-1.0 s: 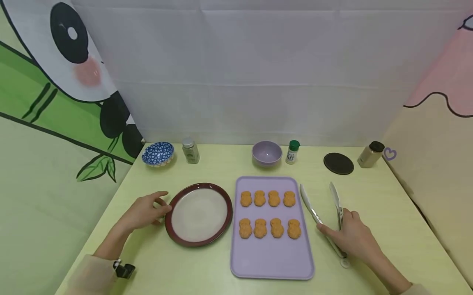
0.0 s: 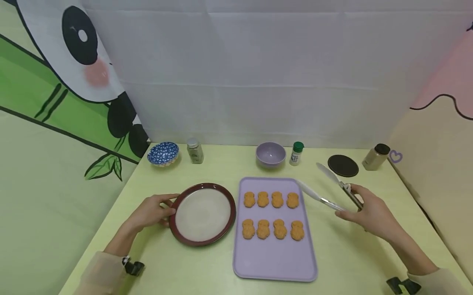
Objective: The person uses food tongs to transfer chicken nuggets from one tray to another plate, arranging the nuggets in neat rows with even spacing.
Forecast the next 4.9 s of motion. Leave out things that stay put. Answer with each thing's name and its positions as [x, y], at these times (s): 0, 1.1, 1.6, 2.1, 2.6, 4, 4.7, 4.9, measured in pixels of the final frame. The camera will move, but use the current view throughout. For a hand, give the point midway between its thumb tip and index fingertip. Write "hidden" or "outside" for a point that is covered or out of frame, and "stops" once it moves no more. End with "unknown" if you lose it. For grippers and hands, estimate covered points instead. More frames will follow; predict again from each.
metal food tongs: [336, 197] [276, 193] [246, 186] [213, 194] [215, 194] [281, 191] [224, 194] [223, 194]
chicken nugget: [249, 199] [250, 196] [219, 188] [189, 198] stops
chicken nugget: [263, 199] [263, 199] [263, 199] [263, 199] [263, 199] [254, 193] [201, 198] [200, 198]
right hand: [335, 198] [277, 191] [247, 186] [212, 193] [215, 192] [282, 190] [224, 192] [223, 192]

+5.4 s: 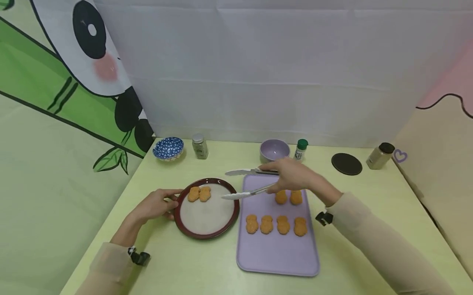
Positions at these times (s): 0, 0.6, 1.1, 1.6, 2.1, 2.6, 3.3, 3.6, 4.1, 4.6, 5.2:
metal food tongs: [255, 182] [310, 191] [307, 190] [252, 185] [240, 190] [242, 187] [319, 193] [324, 194] [323, 193] [268, 185] [250, 190]
chicken nugget: [281, 197] [281, 197] [278, 193] [226, 190] [216, 194] stops
chicken nugget: [296, 197] [296, 197] [296, 197] [296, 197] [296, 197] [296, 197] [296, 197] [296, 197] [297, 194] [243, 189] [228, 196]
right hand: [256, 181] [309, 190] [308, 188] [255, 184] [240, 187] [244, 184] [320, 191] [326, 192] [325, 191] [271, 184] [249, 188]

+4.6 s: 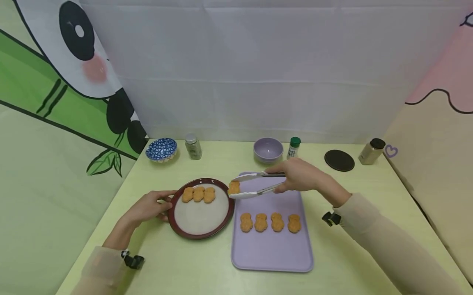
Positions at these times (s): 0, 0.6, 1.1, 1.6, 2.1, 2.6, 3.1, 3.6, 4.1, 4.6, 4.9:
metal food tongs: [261, 184] [243, 189] [248, 187] [274, 212] [274, 214] [229, 203] [204, 207] [207, 204] [273, 204] [291, 216] [291, 214]
chicken nugget: [234, 188] [220, 196] stops
chicken nugget: [246, 222] [246, 222] [246, 222] [246, 222] [246, 220] [201, 207] [181, 211] stops
right hand: [264, 183] [242, 188] [250, 187] [275, 208] [275, 210] [231, 201] [205, 205] [209, 201] [273, 202] [292, 215] [291, 213]

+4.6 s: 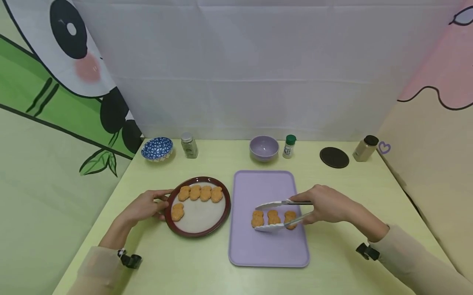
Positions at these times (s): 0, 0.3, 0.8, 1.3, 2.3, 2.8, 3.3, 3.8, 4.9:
metal food tongs: [287, 213] [287, 211] [234, 202] [215, 205] [294, 202] [305, 214] [292, 207] [234, 203] [248, 199]
chicken nugget: [257, 219] [257, 215] [206, 207] [192, 211] stops
chicken nugget: [273, 219] [273, 219] [273, 219] [273, 219] [273, 219] [273, 219] [260, 211] [207, 208] [202, 213]
right hand: [289, 211] [287, 209] [237, 200] [217, 202] [294, 201] [307, 212] [293, 205] [236, 200] [251, 198]

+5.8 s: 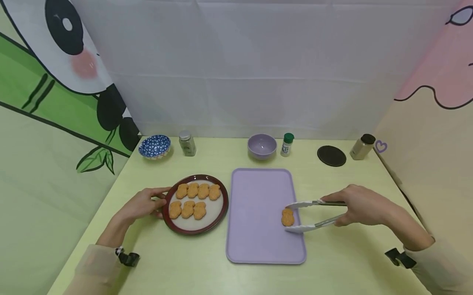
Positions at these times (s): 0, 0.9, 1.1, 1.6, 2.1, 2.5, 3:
metal food tongs: [319, 214] [258, 196] [242, 201] [235, 202] [236, 202] [267, 187] [325, 181]
chicken nugget: [287, 217] [229, 201] [216, 206] [213, 209] stops
right hand: [321, 211] [262, 196] [244, 198] [236, 200] [238, 199] [269, 188] [326, 184]

